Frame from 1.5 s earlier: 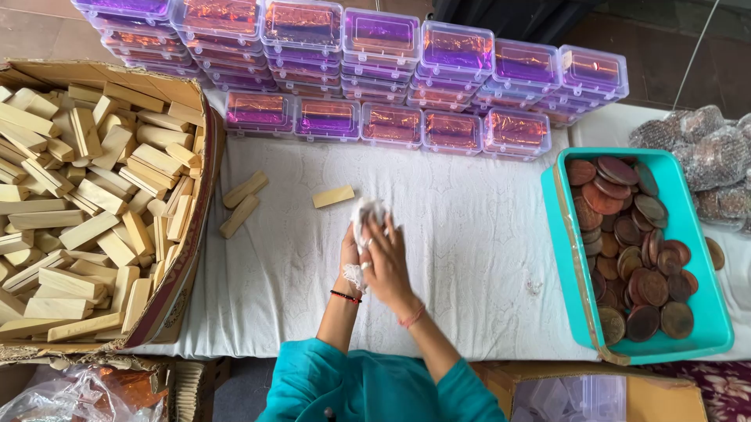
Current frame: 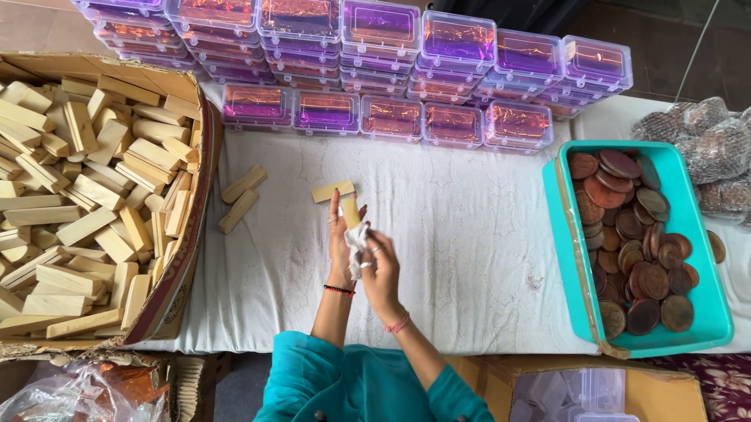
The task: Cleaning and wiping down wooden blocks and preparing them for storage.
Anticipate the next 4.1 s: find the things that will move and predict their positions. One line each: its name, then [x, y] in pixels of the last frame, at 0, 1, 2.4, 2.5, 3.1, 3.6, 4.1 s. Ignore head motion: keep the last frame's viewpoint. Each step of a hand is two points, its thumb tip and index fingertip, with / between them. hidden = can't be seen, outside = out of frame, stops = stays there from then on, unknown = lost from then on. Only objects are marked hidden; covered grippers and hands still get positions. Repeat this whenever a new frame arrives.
white wiping cloth: [358, 244] [380, 256] [407, 273] stops
grooved pale wooden block: [351, 216] [356, 226] [333, 181] [334, 182] [339, 183] [341, 181] [328, 166]
flat pale wooden block: [332, 190] [332, 190] [332, 190] [332, 190] [338, 180] [340, 178] [328, 160]
left hand: [341, 212]/[341, 192] [343, 212]/[366, 209] [339, 191]/[334, 176] [335, 196]/[332, 172] [343, 193]/[339, 177] [341, 187]/[338, 174] [309, 175]/[285, 144]
right hand: [370, 245]/[369, 229] [386, 253]/[385, 243] [411, 252]/[406, 254] [410, 251]/[406, 254] [410, 251]/[407, 252] stops

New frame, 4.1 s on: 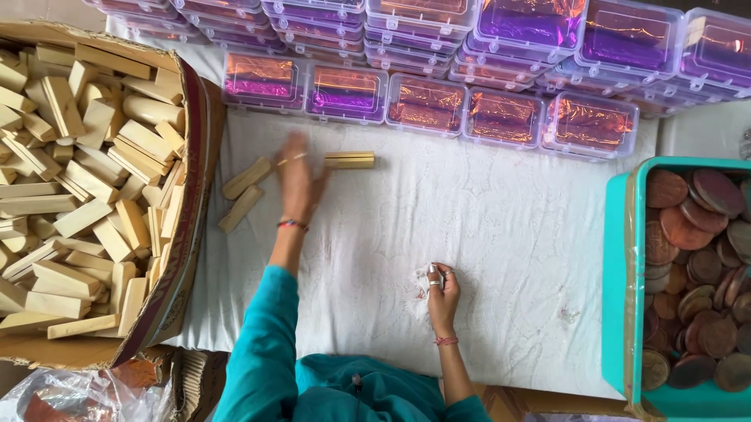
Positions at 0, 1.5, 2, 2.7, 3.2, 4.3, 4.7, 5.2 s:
white wiping cloth: [424, 290] [390, 225] [366, 259] [360, 255] [372, 245] [378, 256] [394, 241] [374, 264]
rounded pale wooden block: [241, 207] [382, 264] [372, 247] hidden hidden [366, 260] [380, 261] [365, 237]
left hand: [328, 170]/[301, 135] [372, 251]/[383, 220] [362, 253]/[366, 221] [354, 247]/[374, 223] [368, 247]/[383, 220] [327, 242]/[362, 215] [375, 253]/[375, 219] [358, 245]/[357, 212]
right hand: [433, 270]/[430, 266] [377, 272]/[379, 241] [364, 298]/[373, 257] [350, 297]/[354, 256] [362, 280]/[365, 247] [381, 289]/[384, 256] [388, 269]/[397, 236] [382, 288]/[381, 256]

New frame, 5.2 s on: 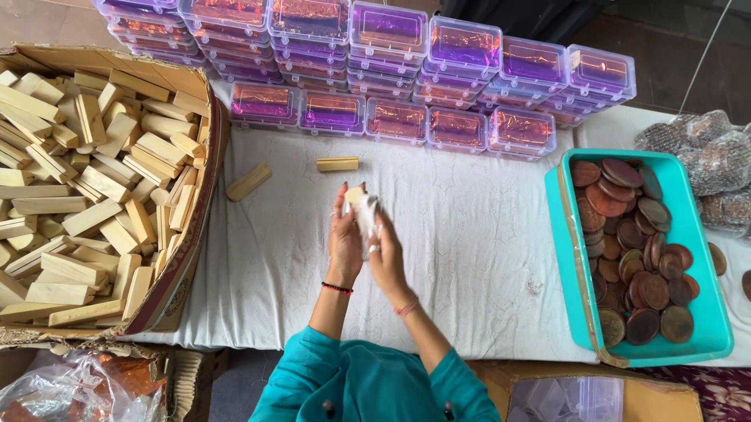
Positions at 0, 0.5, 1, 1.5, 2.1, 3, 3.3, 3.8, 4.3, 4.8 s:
white wiping cloth: [367, 218] [372, 199] [366, 212] [359, 208] [383, 196] [355, 228] [361, 225] [365, 222] [379, 217] [381, 203]
rounded pale wooden block: [357, 205] hidden hidden hidden [375, 221] [367, 207] [363, 214] [358, 215] [365, 220] [374, 224]
left hand: [352, 211]/[348, 187] [363, 215]/[375, 199] [351, 212]/[363, 194] [359, 215]/[371, 202] [364, 211]/[367, 190] [351, 212]/[359, 192] [346, 209]/[366, 192] [351, 210]/[358, 189] [354, 211]/[359, 194] [366, 213]/[376, 200]
right hand: [375, 240]/[372, 210] [369, 222]/[375, 191] [365, 237]/[377, 205] [363, 234]/[363, 204] [374, 222]/[382, 191] [359, 249]/[357, 224] [370, 242]/[370, 213] [370, 241]/[369, 213] [381, 235]/[378, 214] [380, 227]/[384, 202]

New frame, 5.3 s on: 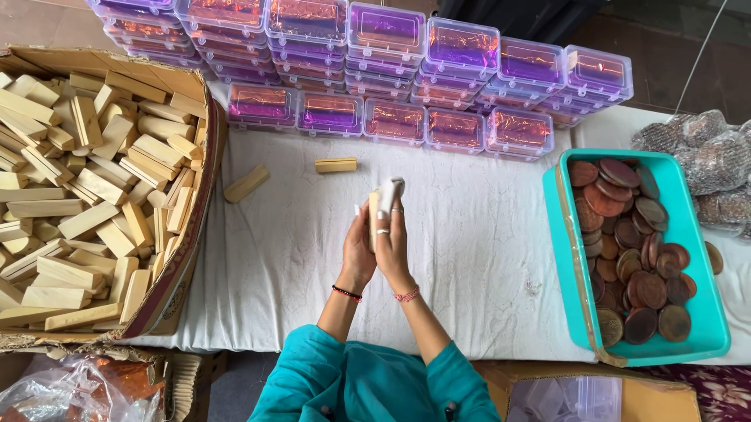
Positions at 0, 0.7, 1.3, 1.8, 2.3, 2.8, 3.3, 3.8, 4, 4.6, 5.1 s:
white wiping cloth: [391, 195] [373, 220] [360, 226] [392, 204] [373, 211] [351, 235] [372, 197] [368, 230] [358, 241] [387, 214] [405, 212]
rounded pale wooden block: [375, 219] [361, 217] [363, 206] [383, 236] [362, 218] [350, 221] [376, 241] [354, 228] [346, 223] [392, 218] [394, 225]
left hand: [361, 213]/[376, 200] [354, 209]/[364, 191] [354, 210]/[371, 195] [363, 210]/[384, 230] [365, 211]/[374, 223] [332, 212]/[356, 207] [356, 210]/[380, 203] [350, 212]/[374, 210] [325, 215]/[345, 204] [373, 219]/[389, 215] [382, 225]/[388, 215]
right hand: [378, 220]/[388, 193] [372, 236]/[378, 209] [366, 247]/[370, 216] [400, 197]/[390, 203] [376, 233]/[378, 207] [363, 249]/[356, 236] [375, 212]/[377, 185] [375, 237]/[363, 221] [360, 258]/[355, 241] [394, 237]/[386, 214] [407, 210]/[405, 202]

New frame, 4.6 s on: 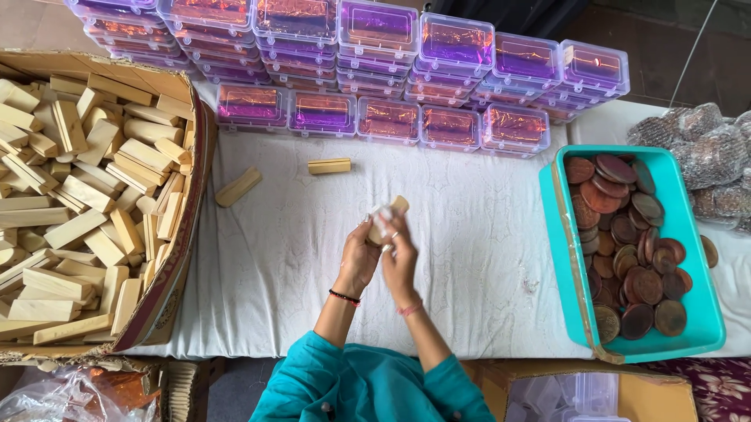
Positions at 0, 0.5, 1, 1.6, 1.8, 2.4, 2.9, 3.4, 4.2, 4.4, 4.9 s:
white wiping cloth: [383, 216] [401, 212] [393, 264] [399, 207] [414, 227] [364, 179] [373, 177] [377, 185] [345, 236] [375, 196] [372, 197]
rounded pale wooden block: [387, 220] [389, 227] [374, 243] [386, 179] [395, 178] stops
rounded pale wooden block: [238, 186] [238, 186] [238, 186] [246, 180] [255, 180] [363, 219] [369, 205] [374, 215] [353, 206] [374, 236] [376, 237]
left hand: [369, 220]/[385, 215] [378, 226]/[383, 216] [379, 252]/[379, 231] [253, 203]/[240, 180] [262, 199]/[249, 179] [347, 212]/[359, 196] [358, 211]/[365, 192] [362, 214]/[372, 201] [344, 214]/[355, 193] [366, 221]/[380, 204] [365, 218]/[373, 201]
right hand: [390, 239]/[382, 215] [403, 211]/[401, 202] [393, 241]/[384, 242] [404, 190]/[412, 180] [425, 207]/[429, 205] [367, 219]/[359, 187] [374, 218]/[378, 185] [377, 217]/[384, 186] [356, 252]/[351, 218] [374, 212]/[389, 175] [376, 211]/[383, 176]

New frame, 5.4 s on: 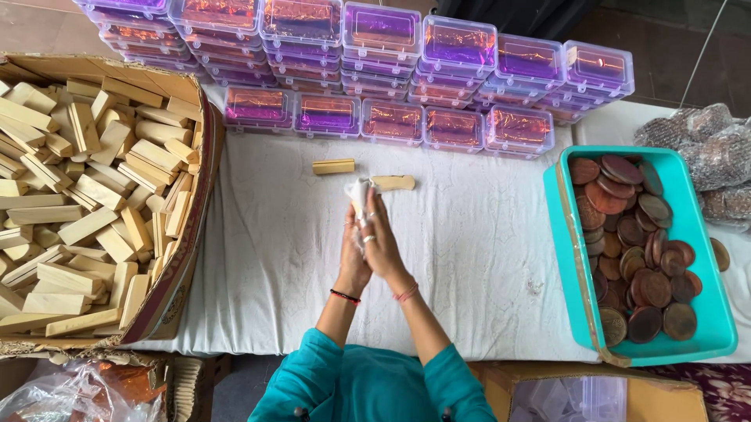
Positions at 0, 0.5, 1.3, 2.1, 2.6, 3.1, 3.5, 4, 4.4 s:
white wiping cloth: [357, 199] [358, 220] [361, 216] [377, 206] [361, 222] [366, 232] [384, 209] [386, 209] [352, 246]
rounded pale wooden block: [358, 209] [355, 207] hidden hidden [370, 206] [369, 210] [386, 241] [386, 246] [363, 223]
left hand: [359, 219]/[353, 198] [352, 216]/[345, 198] [351, 215]/[371, 204] [365, 215]/[366, 194] [356, 222]/[367, 209] [361, 223]/[365, 204] [380, 226]/[392, 216] [373, 223]/[393, 219] [352, 221]/[358, 209]
right hand: [366, 222]/[371, 192] [363, 238]/[358, 218] [360, 238]/[374, 207] [372, 227]/[387, 198] [363, 243]/[374, 211] [366, 247]/[381, 219] [399, 205]/[397, 199] [397, 221]/[394, 214] [368, 268]/[357, 251]

